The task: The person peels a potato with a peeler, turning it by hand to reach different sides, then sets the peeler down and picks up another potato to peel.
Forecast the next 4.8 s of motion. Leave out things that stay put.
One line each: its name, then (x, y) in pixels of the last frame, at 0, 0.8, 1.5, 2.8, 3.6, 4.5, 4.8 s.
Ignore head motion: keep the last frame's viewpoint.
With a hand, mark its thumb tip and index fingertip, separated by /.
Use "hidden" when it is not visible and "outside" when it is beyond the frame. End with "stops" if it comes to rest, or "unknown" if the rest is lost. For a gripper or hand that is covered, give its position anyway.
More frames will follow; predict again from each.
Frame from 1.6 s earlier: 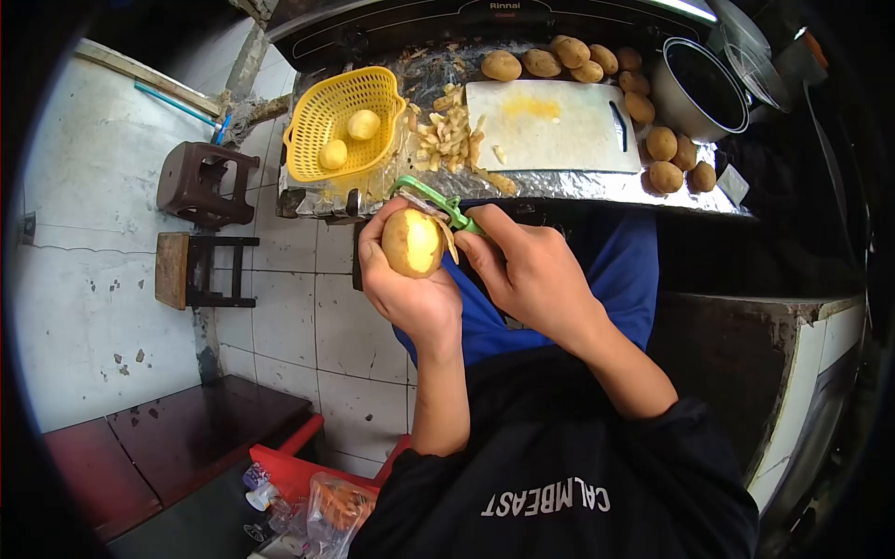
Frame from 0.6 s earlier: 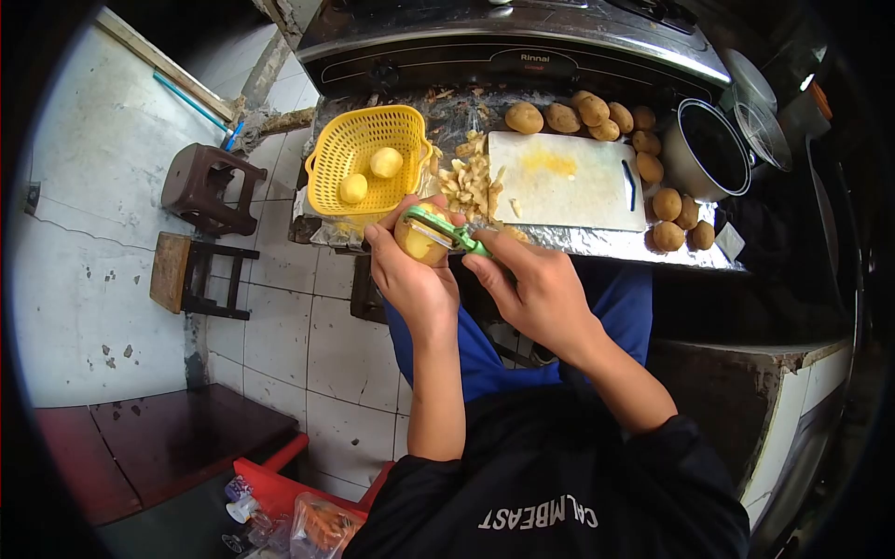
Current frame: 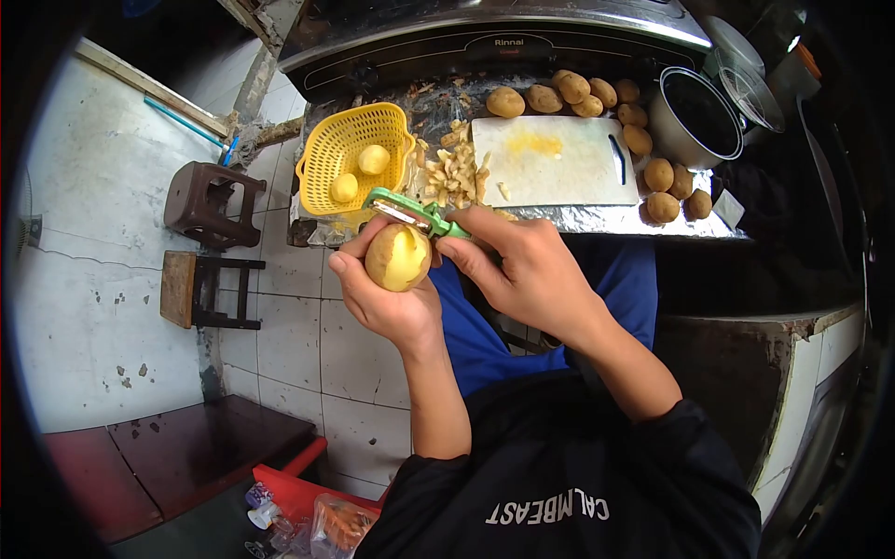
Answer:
partly peeled potato: (399, 257) (422, 230) (424, 233) (425, 291) (428, 260) (430, 231) (423, 236)
green vegetable peeler: (435, 221) (454, 169) (446, 205) (474, 276) (462, 221) (468, 159) (465, 233)
left hand: (330, 256)/(379, 218) (361, 221)/(414, 189) (366, 244)/(407, 213) (364, 291)/(421, 247) (369, 255)/(424, 223) (396, 218)/(438, 202) (387, 220)/(431, 208)
right hand: (448, 249)/(472, 248) (444, 199)/(460, 191) (436, 248)/(450, 211) (488, 307)/(489, 274) (475, 254)/(486, 237) (465, 176)/(478, 169) (472, 253)/(498, 242)

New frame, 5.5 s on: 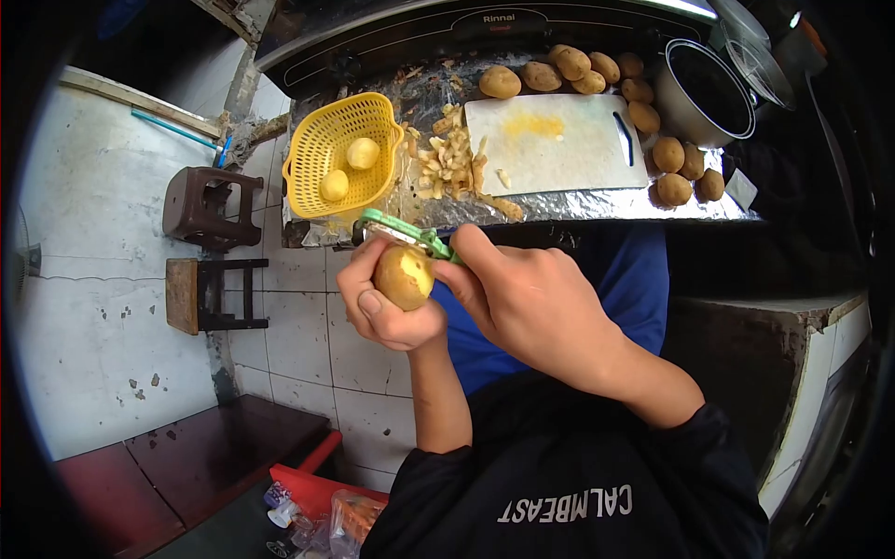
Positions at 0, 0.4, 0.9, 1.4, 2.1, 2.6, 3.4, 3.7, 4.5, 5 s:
partly peeled potato: (404, 277) (401, 242) (416, 250) (418, 269) (410, 281) (427, 280) (600, 411) (586, 412) (443, 304) (430, 319)
green vegetable peeler: (431, 243) (451, 159) (526, 133) (469, 123) (514, 133) (660, 191) (717, 247) (709, 234) (511, 340) (500, 345)
left hand: (363, 291)/(374, 238) (359, 240)/(384, 209) (381, 242)/(403, 218) (359, 267)/(411, 223) (355, 283)/(404, 236) (381, 277)/(425, 237) (616, 469)/(639, 350) (582, 472)/(589, 343) (366, 300)/(421, 245) (356, 325)/(408, 254)
right hand: (442, 278)/(474, 268) (465, 182)/(486, 184) (510, 176)/(500, 186) (466, 152)/(486, 162) (515, 173)/(529, 144) (609, 254)/(570, 245) (663, 351)/(643, 339) (641, 336)/(645, 302) (515, 372)/(527, 325) (503, 380)/(513, 331)

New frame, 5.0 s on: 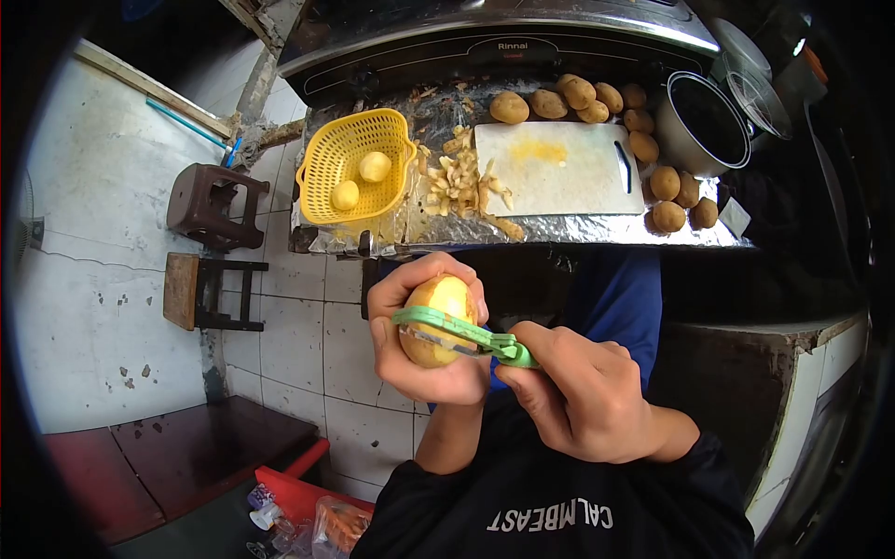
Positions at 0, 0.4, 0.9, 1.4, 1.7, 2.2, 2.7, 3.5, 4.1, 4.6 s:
partly peeled potato: (438, 320) (432, 337) (432, 339) (438, 341) (421, 314) (421, 218) (431, 221) (419, 219) (430, 208) (464, 274)
green vegetable peeler: (501, 345) (509, 353) (505, 356) (499, 333) (484, 297) (463, 184) (457, 152) (467, 126) (475, 178) (503, 228)
left hand: (369, 321)/(421, 260) (358, 349)/(417, 278) (357, 347)/(422, 279) (383, 349)/(414, 285) (348, 303)/(413, 263) (386, 196)/(438, 193) (401, 201)/(445, 198) (384, 201)/(433, 199) (398, 225)/(409, 171) (422, 250)/(477, 234)
right hand: (502, 378)/(513, 333) (514, 377)/(525, 337) (510, 380)/(521, 345) (503, 360)/(515, 324) (499, 322)/(505, 284) (481, 202)/(477, 175) (434, 179)/(437, 181) (444, 151)/(442, 164) (445, 208)/(445, 212) (502, 263)/(513, 228)

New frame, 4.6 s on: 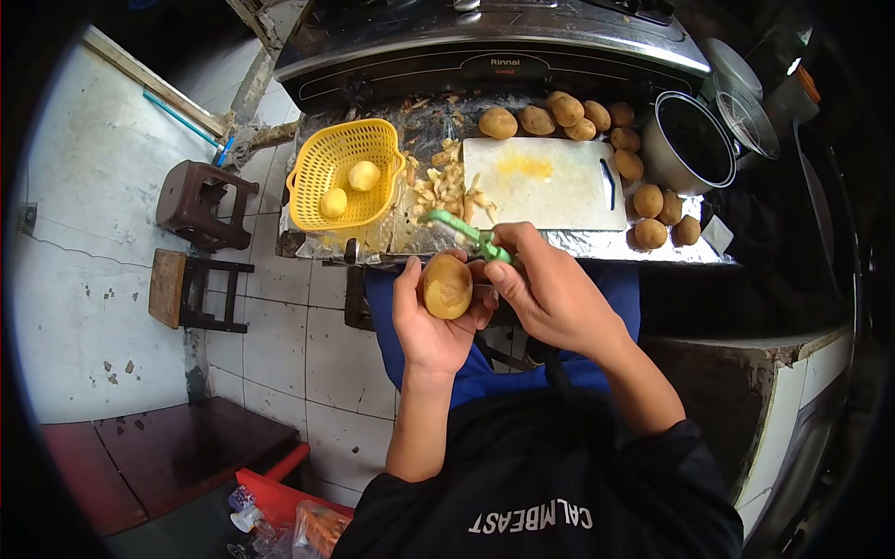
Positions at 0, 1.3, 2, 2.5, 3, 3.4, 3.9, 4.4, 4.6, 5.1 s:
partly peeled potato: (446, 285) (435, 289) (441, 274) (441, 248) (443, 229) (438, 223) (431, 226) (441, 238) (441, 254) (433, 259)
green vegetable peeler: (485, 243) (468, 281) (460, 239) (458, 215) (455, 196) (454, 165) (455, 164) (462, 212) (453, 224) (467, 275)
left hand: (406, 260)/(460, 247) (386, 268)/(433, 251) (404, 249)/(433, 217) (411, 218)/(449, 206) (415, 205)/(453, 194) (419, 201)/(449, 177) (403, 203)/(439, 193) (400, 211)/(439, 206) (407, 231)/(450, 231) (391, 238)/(438, 227)
right hand: (483, 277)/(495, 243) (479, 302)/(492, 282) (474, 262)/(497, 252) (476, 234)/(494, 227) (464, 211)/(483, 208) (460, 181)/(476, 178) (444, 184)/(465, 174) (452, 265)/(458, 207) (457, 269)/(457, 218) (473, 297)/(510, 283)

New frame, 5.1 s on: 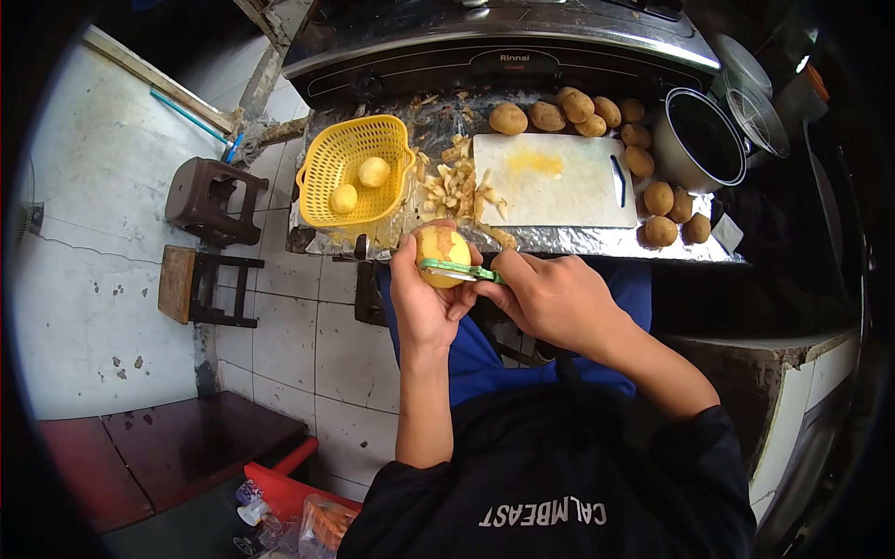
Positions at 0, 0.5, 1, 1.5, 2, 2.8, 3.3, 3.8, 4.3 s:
partly peeled potato: (443, 256) (438, 261) (445, 270) (434, 274) (430, 261) (436, 239) (432, 206) (437, 207) (429, 217)
green vegetable peeler: (477, 273) (471, 270) (463, 248) (460, 238) (455, 226) (446, 196) (472, 153) (467, 198) (467, 187)
left hand: (402, 235)/(448, 224) (401, 240)/(442, 226) (413, 245)/(457, 233) (394, 250)/(445, 241) (388, 239)/(443, 229) (400, 212)/(451, 180) (409, 186)/(456, 178) (403, 188)/(456, 184) (381, 196)/(440, 194)
right hand: (483, 294)/(520, 280) (478, 288)/(513, 276) (469, 268)/(500, 260) (463, 258)/(490, 258) (456, 241)/(482, 246) (445, 205)/(464, 217) (469, 161)/(491, 176) (466, 211)/(496, 212) (468, 203)/(494, 212)

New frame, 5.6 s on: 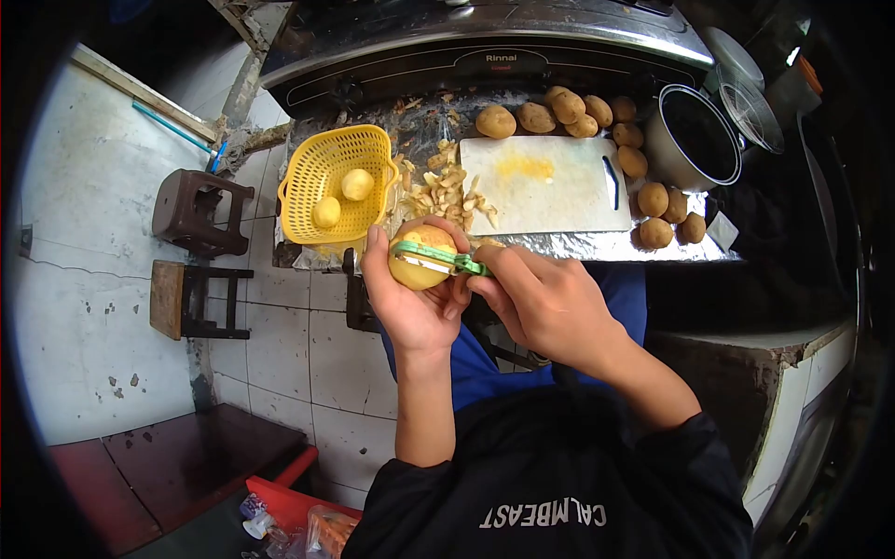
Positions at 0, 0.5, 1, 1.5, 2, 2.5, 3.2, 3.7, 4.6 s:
partly peeled potato: (422, 257) (424, 282) (420, 284) (426, 280) (409, 260) (447, 253) (506, 345) (502, 358) (478, 382)
green vegetable peeler: (464, 264) (461, 257) (465, 258) (461, 224) (450, 164) (489, 220) (540, 365) (538, 366) (518, 356)
left hand: (366, 232)/(446, 225) (365, 260)/(429, 241) (361, 260)/(431, 238) (372, 254)/(428, 206) (366, 240)/(407, 192) (408, 257)/(395, 211) (474, 309)/(524, 311) (475, 322)/(521, 329) (433, 349)/(492, 333)
right hand: (475, 289)/(490, 266) (470, 290)/(496, 277) (480, 280)/(501, 267) (467, 244)/(489, 246) (433, 186)/(441, 186) (451, 247)/(448, 256) (552, 375)/(562, 351) (550, 379)/(561, 356) (533, 377)/(549, 358)

